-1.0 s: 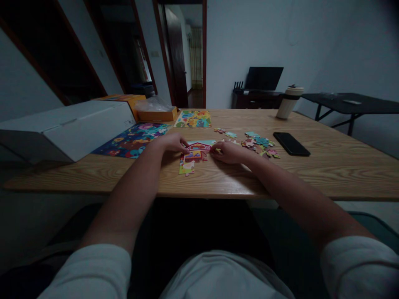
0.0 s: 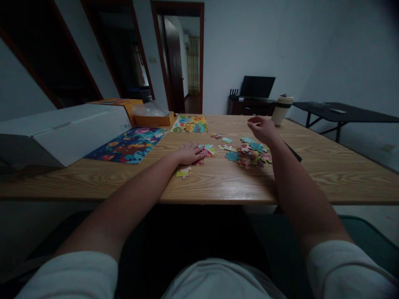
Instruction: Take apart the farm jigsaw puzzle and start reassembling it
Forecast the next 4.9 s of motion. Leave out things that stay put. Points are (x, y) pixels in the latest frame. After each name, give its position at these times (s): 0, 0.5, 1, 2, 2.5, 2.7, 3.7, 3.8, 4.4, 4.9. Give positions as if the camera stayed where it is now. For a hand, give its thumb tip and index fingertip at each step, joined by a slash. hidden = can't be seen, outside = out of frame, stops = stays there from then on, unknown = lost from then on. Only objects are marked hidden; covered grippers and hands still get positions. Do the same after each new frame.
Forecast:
red and green puzzle piece: (216, 136) (216, 136) (216, 136) (214, 150) (215, 158) (215, 157) (207, 158) stops
left hand: (206, 155)/(204, 147) (201, 154)/(200, 147) (190, 152)/(190, 146) (189, 152)/(190, 147) (188, 160)/(192, 152) (189, 159)/(192, 152) (198, 156)/(197, 151) (198, 157)/(198, 151) (197, 157)/(198, 151) (204, 161)/(206, 159)
right hand: (249, 123)/(248, 122) (239, 137)/(241, 135) (227, 144)/(230, 144) (212, 150)/(214, 144) (217, 166)/(212, 160) (216, 165)/(213, 157) (217, 163)/(212, 159) (216, 164)/(210, 161) (216, 166)/(209, 157) (215, 163)/(207, 162)

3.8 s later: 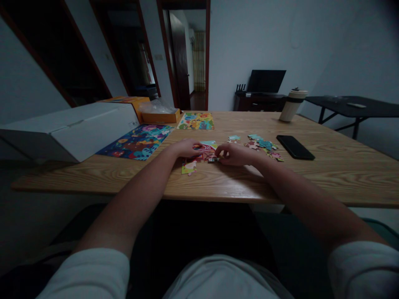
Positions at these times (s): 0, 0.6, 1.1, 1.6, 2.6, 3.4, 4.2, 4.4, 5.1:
left hand: (204, 153)/(204, 148) (203, 154)/(204, 148) (211, 158)/(212, 156) (210, 161)/(212, 160) (200, 153)/(203, 146) (200, 154)/(205, 146) (196, 148)/(196, 145) (197, 147)/(196, 144) (196, 144)/(195, 144)
right hand: (223, 161)/(217, 158) (222, 163)/(215, 154) (221, 160)/(213, 159) (219, 157)/(214, 155) (248, 145)/(254, 147) (235, 144)/(233, 136) (259, 143)/(254, 140) (265, 151)/(263, 146) (269, 151)/(270, 147)

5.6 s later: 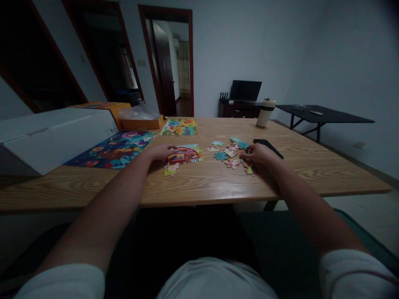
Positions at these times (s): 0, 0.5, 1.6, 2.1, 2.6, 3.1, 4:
blue and red puzzle piece: (245, 155) (241, 152) (198, 161) (196, 164) stops
right hand: (242, 154)/(247, 153) (241, 156)/(244, 156) (204, 165)/(201, 160) (199, 169)/(195, 164) (198, 171)/(196, 164) (198, 174)/(196, 166) (230, 143)/(229, 139)

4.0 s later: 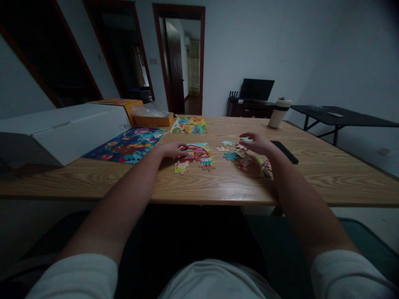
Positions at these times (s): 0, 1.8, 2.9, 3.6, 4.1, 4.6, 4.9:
teal puzzle piece: hidden hidden (247, 140) (246, 142) (247, 143) (250, 135) (236, 153)
right hand: (240, 142)/(239, 138) (223, 150)/(225, 153) (252, 147)/(254, 141) (247, 146)/(247, 140) (249, 142)/(248, 143) (255, 134)/(251, 138) (250, 145)/(246, 144)

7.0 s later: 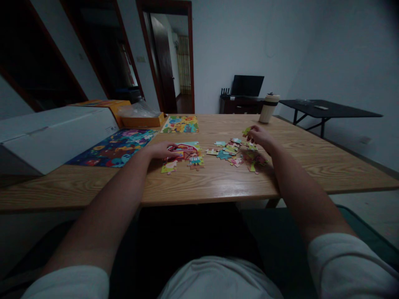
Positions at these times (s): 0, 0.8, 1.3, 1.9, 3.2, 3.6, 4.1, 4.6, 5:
cream puzzle piece: (211, 151) hidden hidden hidden (211, 153) (213, 153) (218, 146) (205, 173) (205, 172)
yellow-green and pink puzzle piece: (247, 132) (206, 158) (204, 160) (204, 161) (201, 162) stops
left hand: (180, 155)/(179, 148) (199, 165)/(201, 157) (198, 164)/(201, 157) (200, 168)/(204, 166) (200, 164)/(195, 158) (196, 163)/(191, 156) stops
right hand: (246, 134)/(246, 134) (211, 161)/(209, 158) (210, 162)/(208, 156) (210, 165)/(209, 162) (217, 155)/(215, 150) (221, 155)/(217, 146) (225, 150)/(222, 143) (214, 177)/(206, 167) (214, 178)/(209, 171)

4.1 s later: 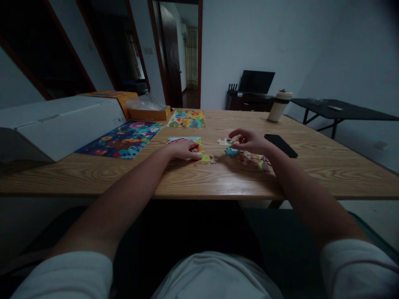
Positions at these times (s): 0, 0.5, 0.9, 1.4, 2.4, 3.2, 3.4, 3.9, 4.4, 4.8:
cream puzzle piece: (225, 142) (210, 169) (210, 168) (212, 168) (235, 180) (252, 173) (252, 173) (252, 173) hidden hidden
yellow-green puzzle piece: hidden hidden hidden hidden (238, 146) (238, 146) (238, 145) (220, 148) (211, 146) (206, 149)
right hand: (233, 147)/(229, 140) (219, 174)/(212, 163) (220, 175)/(215, 167) (221, 173)/(212, 162) (243, 188)/(233, 178) (245, 152)/(241, 143) (243, 152)/(238, 143) (228, 152)/(219, 144) (219, 152)/(214, 144) (215, 154)/(211, 151)

